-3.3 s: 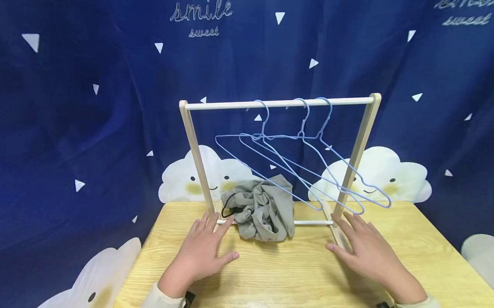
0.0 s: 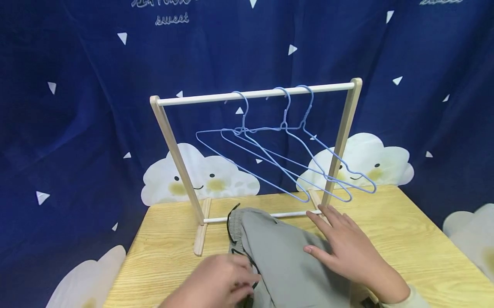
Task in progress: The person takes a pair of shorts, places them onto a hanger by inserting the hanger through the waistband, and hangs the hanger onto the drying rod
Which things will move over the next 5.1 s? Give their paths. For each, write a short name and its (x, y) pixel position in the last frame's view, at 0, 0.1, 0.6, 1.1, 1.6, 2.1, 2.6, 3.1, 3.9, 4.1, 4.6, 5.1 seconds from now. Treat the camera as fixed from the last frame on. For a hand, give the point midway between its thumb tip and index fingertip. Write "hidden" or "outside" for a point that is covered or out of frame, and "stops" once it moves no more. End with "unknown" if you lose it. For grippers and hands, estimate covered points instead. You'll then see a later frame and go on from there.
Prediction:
gray drawstring shorts: hidden (283, 261) (283, 261) (283, 261) (282, 261) (277, 261) (277, 263) (267, 267) (256, 271) (255, 270) (255, 268) (258, 266)
right hand: (307, 229) (306, 230) (305, 230) (304, 232) (304, 232) (305, 231) (302, 228) (258, 216) (244, 239) (250, 236) (276, 229) (297, 228)

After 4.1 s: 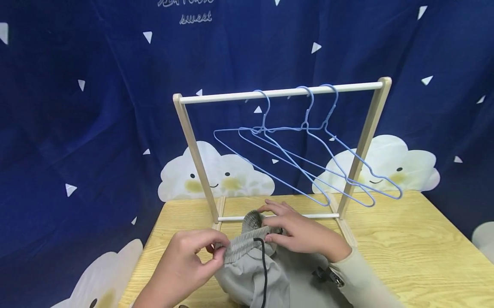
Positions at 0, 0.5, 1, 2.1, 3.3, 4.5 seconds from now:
gray drawstring shorts: (274, 272) (273, 269) (276, 267) (280, 264) (283, 263) (273, 233)
left hand: (228, 250) (206, 232) (204, 227) (204, 223) (207, 242) (168, 179)
right hand: (267, 237) (294, 231) (317, 231) (351, 231) (372, 214) (385, 159)

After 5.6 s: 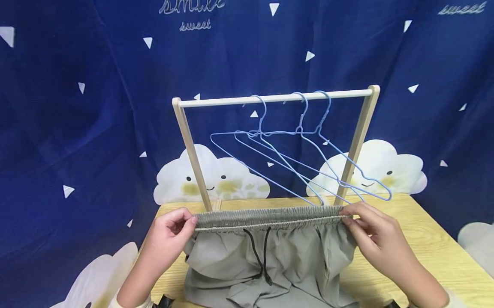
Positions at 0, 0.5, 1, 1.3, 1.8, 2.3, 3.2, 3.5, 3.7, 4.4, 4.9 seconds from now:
gray drawstring shorts: (269, 261) (267, 266) (265, 271) (263, 272) stops
blue wire hanger: (266, 155) (266, 155) (266, 155) (266, 155) (266, 155) (263, 155) (274, 151) (282, 174) (293, 194) (321, 233) (306, 238)
left hand: (196, 224) (204, 225) (220, 228) (223, 230) (222, 231) (222, 231) (220, 230) (218, 229) stops
right hand: (346, 219) (340, 233) (329, 259) (325, 205) (288, 168) (279, 179) (300, 180) (314, 205) (329, 223) (364, 254) (353, 257)

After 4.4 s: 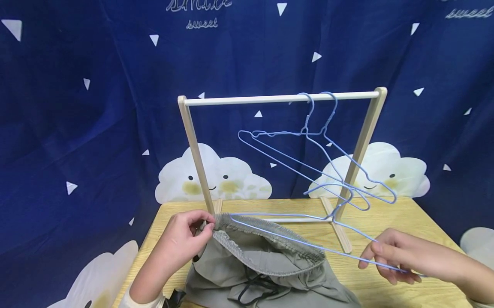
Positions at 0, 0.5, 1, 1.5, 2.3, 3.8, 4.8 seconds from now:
gray drawstring shorts: (267, 269) (266, 269) (266, 271) (266, 274) (263, 278) (258, 278) (261, 272)
blue wire hanger: (327, 234) (312, 240) (309, 239) (295, 240) (268, 246) (244, 249) (240, 243)
left hand: (216, 226) (219, 227) (226, 226) (232, 229) (242, 235) (240, 238) (235, 234)
right hand: (369, 257) (357, 260) (352, 260) (337, 259) (309, 260) (303, 254) (355, 252)

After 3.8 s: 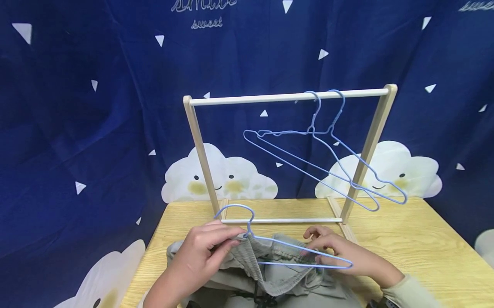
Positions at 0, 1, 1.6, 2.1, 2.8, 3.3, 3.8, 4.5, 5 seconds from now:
gray drawstring shorts: (264, 279) (267, 273) (263, 273) (261, 274) (264, 275) (274, 274) stops
blue wire hanger: (250, 250) (246, 244) (249, 247) (256, 250) (263, 252) (278, 242) (294, 235) (286, 233) (272, 224)
left hand: (246, 239) (241, 235) (246, 237) (250, 238) (255, 239) (245, 235) (230, 236) (232, 226) (219, 217)
right hand: (311, 255) (364, 254) (336, 250) (302, 245) (287, 243) (301, 233) (317, 223) (315, 226) (330, 222)

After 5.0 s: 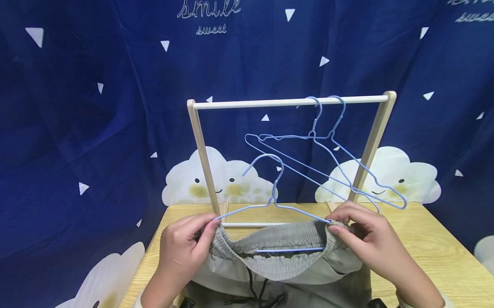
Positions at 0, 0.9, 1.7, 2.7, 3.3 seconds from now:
gray drawstring shorts: (276, 275) (279, 270) (286, 256) (297, 219) (279, 221)
blue wire hanger: (273, 227) (269, 220) (288, 200) (293, 139) (271, 158)
left hand: (221, 220) (219, 217) (210, 201) (221, 206) (225, 207)
right hand: (331, 226) (344, 217) (366, 207) (362, 158) (326, 174)

